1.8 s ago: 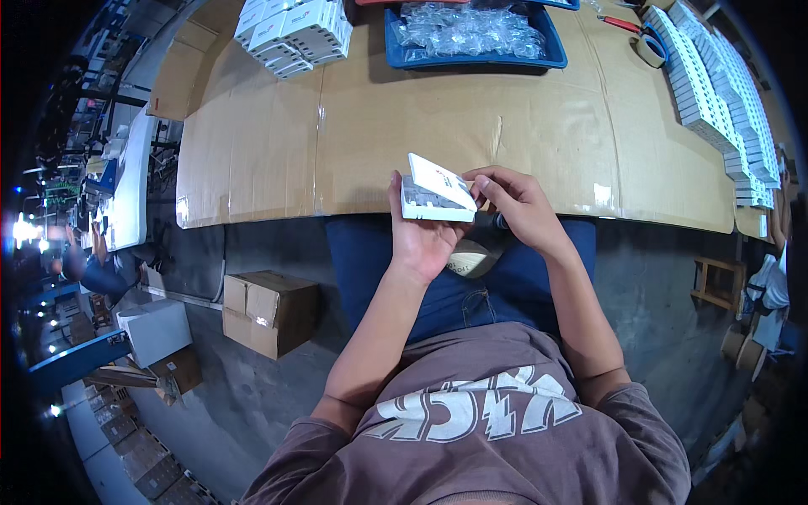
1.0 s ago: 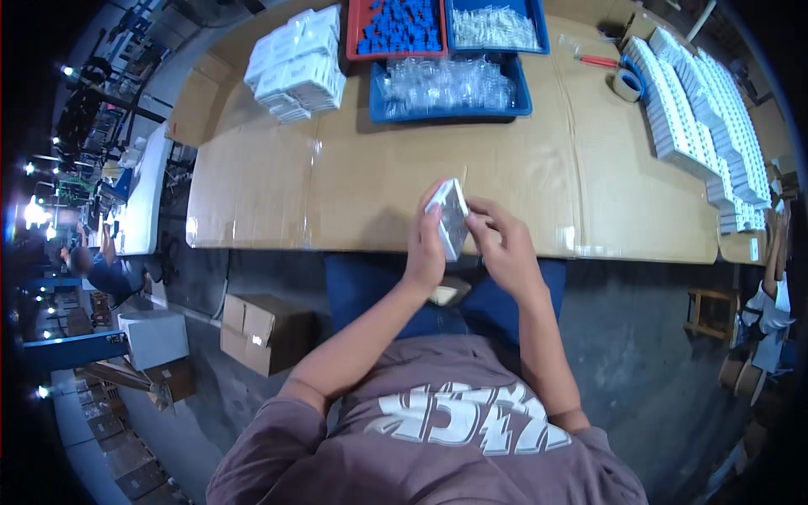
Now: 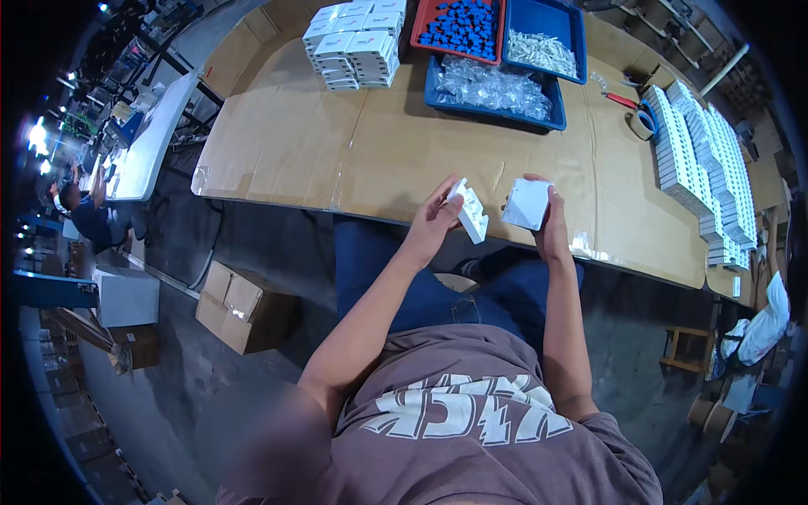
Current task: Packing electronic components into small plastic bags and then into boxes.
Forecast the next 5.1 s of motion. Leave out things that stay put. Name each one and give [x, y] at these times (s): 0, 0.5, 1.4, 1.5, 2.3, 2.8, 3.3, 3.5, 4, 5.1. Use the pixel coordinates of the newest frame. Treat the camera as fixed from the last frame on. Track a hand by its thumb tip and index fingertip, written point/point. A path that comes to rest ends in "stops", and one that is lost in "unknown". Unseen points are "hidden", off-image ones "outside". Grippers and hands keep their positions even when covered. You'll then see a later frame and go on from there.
white plastic box base: [470, 211] [465, 192] [457, 177] [459, 176] [458, 169] stops
white square box lid: [526, 203] [536, 196] [518, 177] stops
small clear plastic bag: hidden hidden hidden hidden [533, 89] [492, 161] [481, 177] [466, 177] [472, 173] [478, 168]
left hand: [455, 197]/[455, 179] [455, 217]/[441, 169] [449, 205]/[439, 167] [450, 204]/[440, 165] [461, 199]/[435, 158] [476, 160]/[474, 160] [458, 164]/[469, 174] [445, 163]/[455, 174] [450, 164]/[458, 169] [470, 183]/[467, 182]
right hand: [547, 188]/[522, 179] [530, 192]/[544, 183] [519, 202]/[535, 186] [527, 195]/[538, 183] [533, 87]/[535, 85] [508, 159]/[504, 160] [490, 168]/[487, 173] [488, 177]/[485, 185] [497, 172]/[491, 178] [483, 179]/[484, 179]

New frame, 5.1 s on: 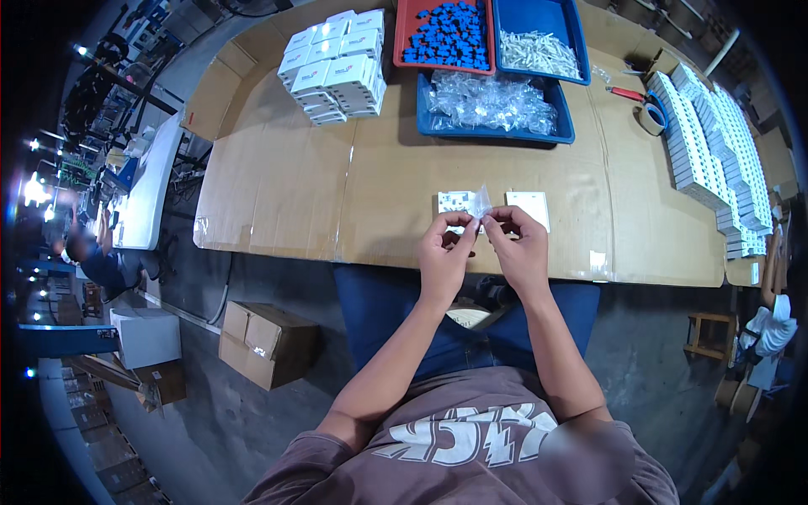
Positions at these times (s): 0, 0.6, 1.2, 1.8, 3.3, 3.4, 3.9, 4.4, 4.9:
small clear plastic bag: [481, 206] [478, 197] [476, 221] [478, 238] [493, 283] [496, 281] [481, 264] [492, 274] [495, 274]
left hand: [474, 223]/[471, 222] [467, 216]/[472, 215] [460, 221]/[465, 214] [488, 254]/[486, 220] [493, 257]/[507, 266] [497, 257]/[508, 269] [479, 249]/[499, 265] [483, 259]/[503, 282] [484, 257]/[508, 280]
right hand: [488, 219]/[488, 217] [492, 216]/[495, 209] [489, 223]/[488, 220] [493, 232]/[496, 225] [504, 251]/[476, 247] [509, 244]/[483, 253] [548, 75]/[545, 76] [544, 37]/[538, 36] [546, 27]/[546, 26]

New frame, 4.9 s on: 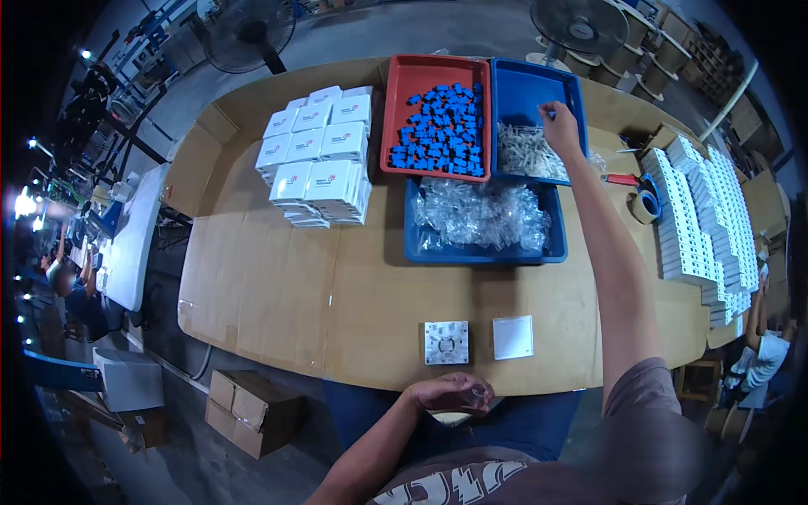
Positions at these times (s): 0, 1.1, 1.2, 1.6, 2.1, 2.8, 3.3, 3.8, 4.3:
small clear plastic bag: [475, 396] [470, 385] [470, 385] [466, 391] [468, 377] [467, 376] [479, 383] stops
small white wall plug: [548, 115] [478, 378] [475, 379] hidden hidden hidden hidden hidden hidden
left hand: [465, 384]/[487, 398] [471, 367]/[487, 369] [469, 367]/[484, 370] [465, 369]/[483, 371] [465, 356]/[484, 364] [458, 356]/[485, 367] [468, 369]/[493, 378] stops
right hand: [539, 115]/[539, 114] [484, 374]/[478, 371] [479, 376]/[472, 372] [463, 382]/[457, 380] [478, 369]/[473, 357] [528, 168]/[529, 162] [522, 137]/[520, 132] stops

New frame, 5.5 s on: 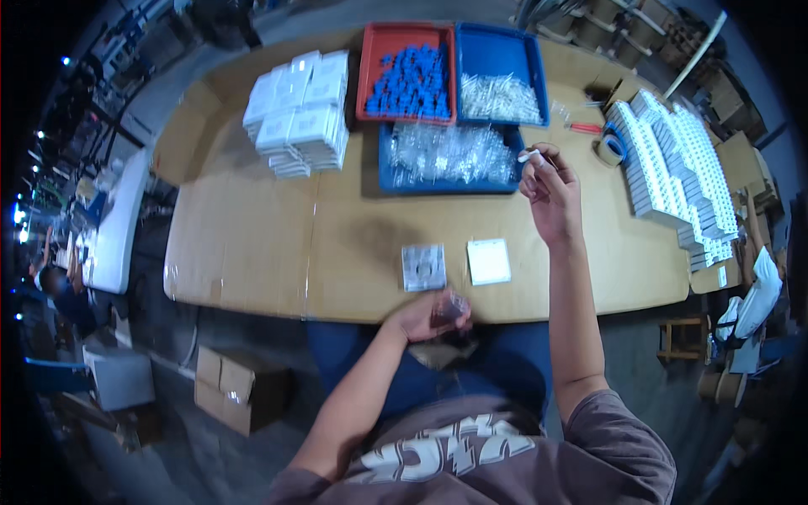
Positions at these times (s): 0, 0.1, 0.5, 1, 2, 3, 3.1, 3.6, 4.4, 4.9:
small white wall plug: [528, 155] [500, 204] [462, 289] hidden hidden hidden hidden hidden hidden hidden
small metal screw: hidden hidden hidden hidden hidden hidden [497, 82] [531, 186] [461, 297] hidden
left hand: [448, 287]/[465, 309] [448, 284]/[466, 305] [450, 282]/[469, 295] [455, 281]/[472, 292] [453, 284]/[474, 295] [449, 294]/[472, 309] [453, 293]/[475, 308] [445, 287]/[466, 300] [455, 285]/[473, 291] [455, 290]/[468, 289]
right hand: [537, 158]/[533, 148] [508, 209]/[504, 201] [470, 290]/[471, 284] [466, 292]/[462, 295] [481, 243]/[481, 241] [490, 86]/[491, 85] [495, 81]/[497, 80] [538, 192]/[530, 191] [472, 296]/[467, 292] [456, 296]/[451, 291]

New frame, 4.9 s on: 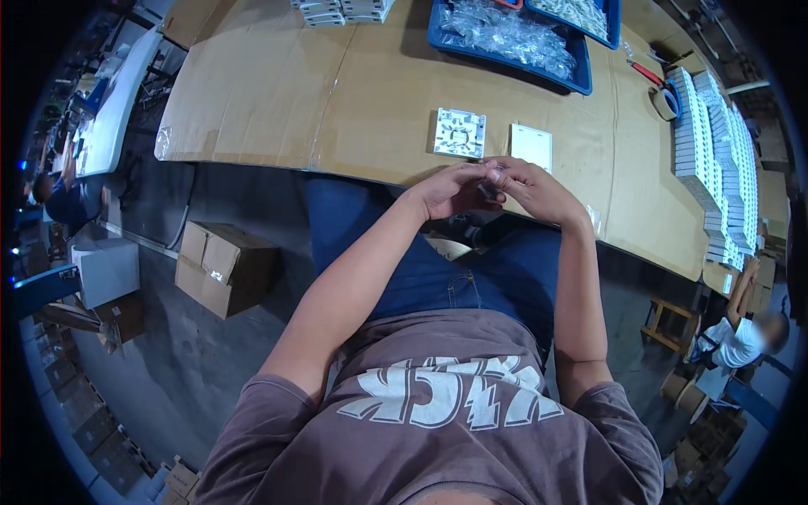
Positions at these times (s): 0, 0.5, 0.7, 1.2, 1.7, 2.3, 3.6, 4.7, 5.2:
small white wall plug: hidden hidden hidden hidden outside [654, 45] [502, 174] hidden hidden
left hand: [491, 170]/[503, 175] [485, 164]/[503, 178] [482, 166]/[502, 183] [486, 172]/[503, 196] [484, 174]/[502, 198] [475, 170]/[496, 188] [496, 167]/[510, 179] [492, 169]/[506, 182] [484, 177]/[502, 197]
right hand: [493, 173]/[485, 171] [509, 155]/[503, 159] [547, 99]/[544, 99] [597, 6]/[595, 2] outside [666, 52]/[659, 39] [508, 170]/[500, 162] [508, 163]/[494, 163] [563, 11]/[561, 6]

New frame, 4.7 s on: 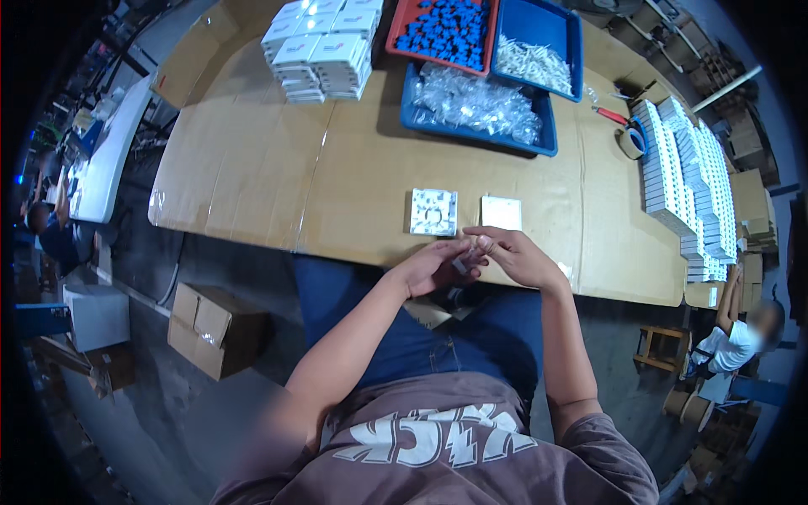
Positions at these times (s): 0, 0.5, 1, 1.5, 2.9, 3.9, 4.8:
small clear plastic bag: [470, 258] [464, 269] [467, 274] [466, 275] [456, 259] [465, 241] [460, 252]
small metal screw: hidden hidden hidden [533, 35] [466, 250] hidden hidden
left hand: [466, 242]/[480, 252] [459, 249]/[478, 266] [460, 258]/[478, 276] [461, 257]/[477, 276] [453, 241]/[468, 248] [453, 235]/[458, 229] [450, 234]/[457, 230]
right hand: [480, 237]/[468, 235] [528, 69]/[527, 64] [517, 44]/[508, 39] [543, 43]/[540, 41] [474, 253]/[474, 245] [480, 238]/[483, 226] [475, 245]/[471, 241]

